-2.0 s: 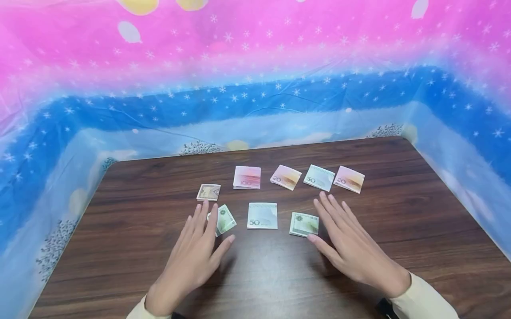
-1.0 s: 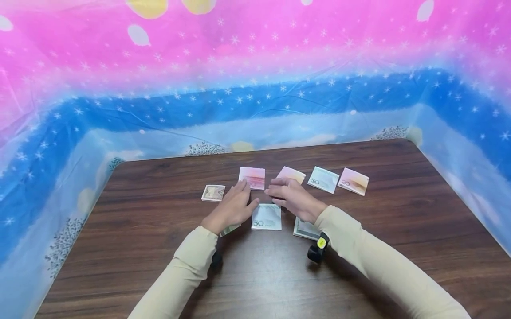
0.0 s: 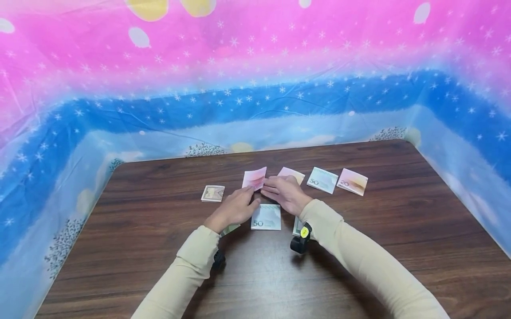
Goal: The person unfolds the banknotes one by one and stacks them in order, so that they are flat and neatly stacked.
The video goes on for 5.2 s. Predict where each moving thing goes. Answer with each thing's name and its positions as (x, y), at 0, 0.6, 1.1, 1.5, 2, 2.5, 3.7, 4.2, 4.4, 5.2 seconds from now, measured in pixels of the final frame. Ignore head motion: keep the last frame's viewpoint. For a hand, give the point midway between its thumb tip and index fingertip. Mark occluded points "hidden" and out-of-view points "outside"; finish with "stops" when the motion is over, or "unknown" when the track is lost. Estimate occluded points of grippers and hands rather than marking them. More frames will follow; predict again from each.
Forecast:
pink 100 banknote: (255, 178) (259, 178) (264, 194) (270, 221) (275, 236) (277, 240) (278, 247) (285, 255) (283, 258) (283, 267)
left hand: (253, 190) (252, 185) (242, 189) (250, 214) (259, 227) (267, 232) (272, 239) (257, 243) (255, 248) (252, 250)
right hand: (259, 180) (260, 182) (270, 197) (279, 222) (279, 237) (276, 240) (275, 246) (292, 244) (293, 249) (298, 250)

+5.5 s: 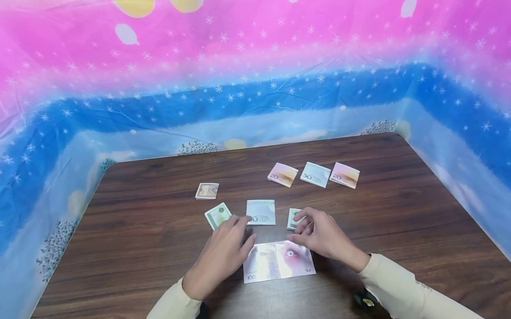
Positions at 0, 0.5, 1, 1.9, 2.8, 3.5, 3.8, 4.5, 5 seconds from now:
pale green 50 banknote: (261, 212) (261, 212) (260, 211) (264, 215) (267, 216) (269, 220) (274, 225) (274, 249) (276, 260)
left hand: (249, 224) (259, 226) (259, 228) (243, 208) (261, 213) (252, 214) (248, 220) (248, 242) (249, 251)
right hand: (285, 227) (272, 215) (271, 210) (274, 212) (260, 222) (274, 221) (283, 221) (289, 239) (293, 250)

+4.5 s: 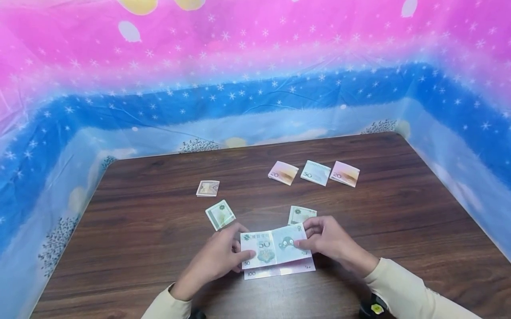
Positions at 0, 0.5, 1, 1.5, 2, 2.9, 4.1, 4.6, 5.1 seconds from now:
pale green 50 banknote: (275, 246) (277, 256) stops
pale green 50 banknote: (316, 173) (316, 173) (316, 173) (316, 173) (315, 173) (313, 179) (270, 221) (273, 227) (274, 229)
left hand: (248, 239) (249, 248) (249, 234) (245, 229) (245, 230) (243, 218) (266, 219) (256, 217) (247, 220)
right hand: (290, 236) (293, 247) (297, 228) (317, 178) (316, 174) (317, 171) (265, 223) (277, 224) (284, 222)

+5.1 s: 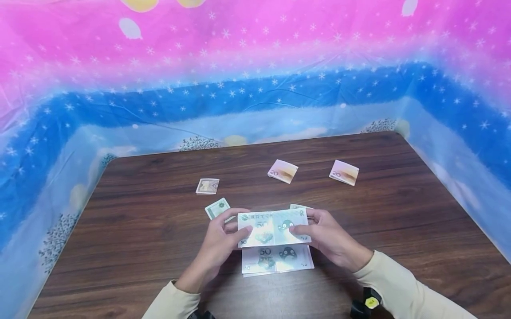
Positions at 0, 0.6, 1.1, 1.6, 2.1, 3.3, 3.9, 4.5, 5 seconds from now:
pale green 50 banknote: (274, 228) (274, 248) (275, 252) stops
pink-orange 20 banknote: (344, 173) (344, 173) (344, 173) (344, 173) (342, 172) (294, 203) (273, 218) (270, 216) (276, 224)
left hand: (247, 218) (251, 239) (251, 237) (248, 227) (248, 228) (255, 213) (259, 212) (265, 214) (252, 216)
right hand: (283, 220) (286, 238) (289, 234) (332, 181) (343, 172) (301, 195) (270, 215) (262, 219) (281, 216)

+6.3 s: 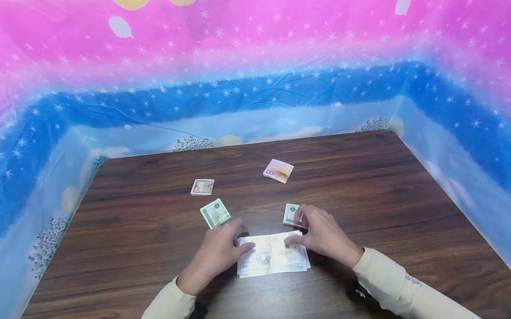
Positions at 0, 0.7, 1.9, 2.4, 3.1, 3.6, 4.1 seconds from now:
pink-orange 20 banknote: (278, 171) (278, 171) (269, 196) (260, 216) (261, 215) (267, 220) (268, 227)
left hand: (246, 234) (241, 226) (241, 206) (247, 211) (258, 212) (248, 211) (244, 221)
right hand: (285, 227) (283, 173) (276, 189) (264, 212) (254, 218) (272, 216) (278, 220)

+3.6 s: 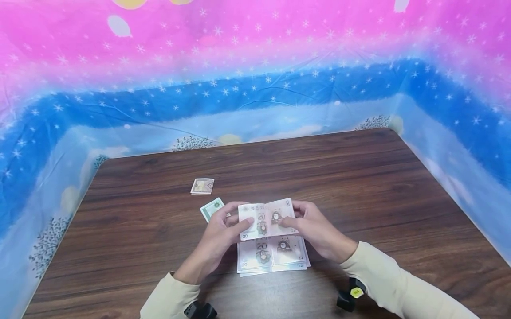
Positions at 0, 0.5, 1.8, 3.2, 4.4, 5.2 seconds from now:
pink-orange 20 banknote: (267, 219) (268, 226) (272, 256) stops
green 2 banknote: (295, 210) (295, 210) (296, 213) (270, 224) (275, 228) (274, 242)
left hand: (247, 210) (244, 220) (232, 226) (256, 219) (252, 220) (253, 235)
right hand: (271, 215) (278, 218) (297, 210) (268, 222) (278, 223) (283, 233)

